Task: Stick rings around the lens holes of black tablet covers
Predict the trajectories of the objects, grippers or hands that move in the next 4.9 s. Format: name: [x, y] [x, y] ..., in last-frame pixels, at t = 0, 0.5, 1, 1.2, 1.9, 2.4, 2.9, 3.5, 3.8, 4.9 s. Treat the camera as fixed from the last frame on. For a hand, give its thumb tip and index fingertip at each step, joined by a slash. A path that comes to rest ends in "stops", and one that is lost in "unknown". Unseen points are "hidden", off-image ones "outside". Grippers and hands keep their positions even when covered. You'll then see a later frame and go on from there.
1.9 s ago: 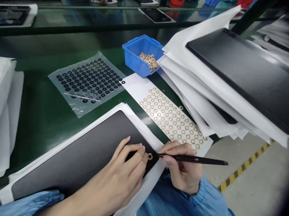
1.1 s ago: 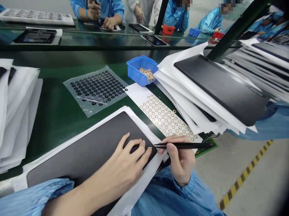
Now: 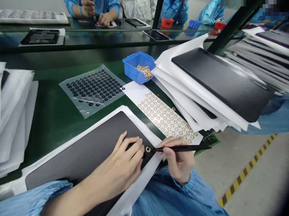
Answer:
right hand: [163, 148]/[164, 149] [167, 146]/[166, 144] [163, 146]/[163, 144] [161, 146]/[162, 145] [159, 148]/[161, 147] [159, 150]/[159, 148] [159, 152]/[160, 149] [166, 147]/[166, 146] [159, 148]/[161, 145] [166, 148]/[165, 146]

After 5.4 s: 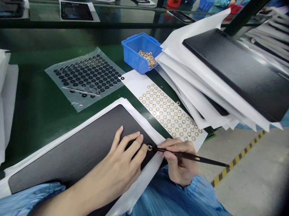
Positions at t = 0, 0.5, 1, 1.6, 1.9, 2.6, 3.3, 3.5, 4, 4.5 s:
black tweezers: [191, 157] [190, 157] [194, 168] [197, 160] [194, 160] [195, 157] [192, 155] [193, 158] [188, 147] [188, 143]
left hand: [141, 159]/[147, 148] [141, 158]/[147, 147] [141, 159]/[147, 148] [137, 161]/[152, 151] [137, 160]/[152, 149] [141, 153]/[150, 146] [149, 147]/[154, 147] [151, 146]/[155, 147] stops
right hand: [167, 152]/[167, 151] [165, 152]/[167, 151] [166, 158]/[167, 154] [172, 152]/[172, 149] [168, 152]/[169, 149] [168, 150]/[170, 147] [162, 150]/[167, 148] [165, 149]/[169, 149] [164, 144]/[168, 144] [166, 142]/[167, 140]

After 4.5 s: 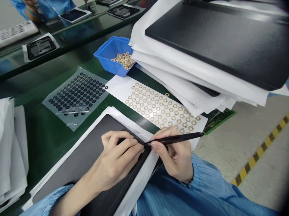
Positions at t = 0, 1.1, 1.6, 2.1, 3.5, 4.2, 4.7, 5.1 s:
black tweezers: [174, 139] [174, 141] [176, 142] [176, 147] [173, 140] [173, 141] stops
right hand: [152, 143]/[153, 140] [151, 146]/[154, 144] [152, 146]/[154, 145] [150, 148]/[153, 148] [150, 145]/[154, 143] stops

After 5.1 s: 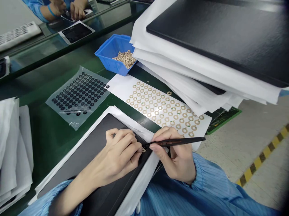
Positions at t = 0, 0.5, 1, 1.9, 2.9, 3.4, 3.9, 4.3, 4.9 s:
black tweezers: [175, 142] [177, 141] [176, 141] [176, 142] [177, 145] [171, 148] [172, 140] [171, 144] [174, 132]
small tan ring backing: [144, 150] [144, 150] [144, 150] [144, 150] [144, 150] [144, 150] [144, 150] [144, 148] [147, 143]
left hand: [138, 147]/[140, 151] [140, 148]/[145, 149] [131, 142]/[138, 147] [134, 142]/[135, 148] [130, 138]/[132, 147] [128, 135]/[122, 149] stops
right hand: [152, 145]/[156, 144] [153, 145]/[156, 144] [152, 145]/[155, 144] [154, 147]/[157, 145] [155, 150]/[155, 147] [146, 156]/[149, 153] [151, 151]/[150, 147] [148, 149]/[148, 147] [156, 136]/[157, 137]

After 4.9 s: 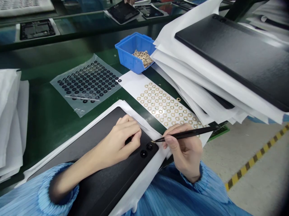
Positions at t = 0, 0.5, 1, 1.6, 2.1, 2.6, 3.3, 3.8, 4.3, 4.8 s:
black tweezers: [186, 134] [192, 135] [238, 133] outside [90, 79] [85, 90] [86, 95] [86, 97] [88, 81] [149, 129]
small tan ring backing: [153, 142] [158, 143] [165, 143] hidden hidden hidden hidden hidden hidden hidden
left hand: [139, 132]/[133, 144] [141, 130]/[145, 139] [140, 137]/[137, 141] [123, 146]/[127, 152] [75, 109]/[76, 112] [70, 104]/[69, 108] [86, 100]/[89, 101] [88, 100]/[90, 101] [87, 103]/[88, 106] [109, 130]/[103, 133]
right hand: [166, 136]/[168, 136] [181, 133]/[178, 138] [203, 134]/[198, 134] [133, 11]/[132, 11] [90, 86]/[93, 88] [84, 98]/[90, 100] [82, 99]/[87, 102] [87, 102]/[87, 103] [84, 90]/[90, 95] [148, 143]/[146, 146]

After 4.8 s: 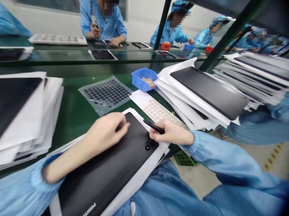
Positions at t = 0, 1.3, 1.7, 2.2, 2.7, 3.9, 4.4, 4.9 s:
black tweezers: [154, 127] [161, 133] [159, 134] [170, 128] [171, 129] [181, 129] [164, 132] [205, 129]
black tablet cover: [107, 167] [107, 167] [107, 167] [107, 167] [107, 167] [124, 152] outside [12, 91]
white foam liner sheet: [109, 168] [109, 168] [109, 168] [109, 168] [109, 168] [127, 153] outside [17, 96]
left hand: [126, 124]/[121, 127] [141, 145]/[143, 146] [140, 146]/[146, 144] [135, 147]/[154, 144] [139, 148]/[154, 141] [110, 116]/[108, 123] outside [125, 121]/[126, 110]
right hand: [153, 138]/[152, 140] [157, 145]/[156, 144] [157, 142]/[157, 145] [159, 129]/[161, 134] [160, 130]/[161, 135] [162, 134]/[167, 130] [151, 136]/[151, 136] [200, 120]/[184, 132]

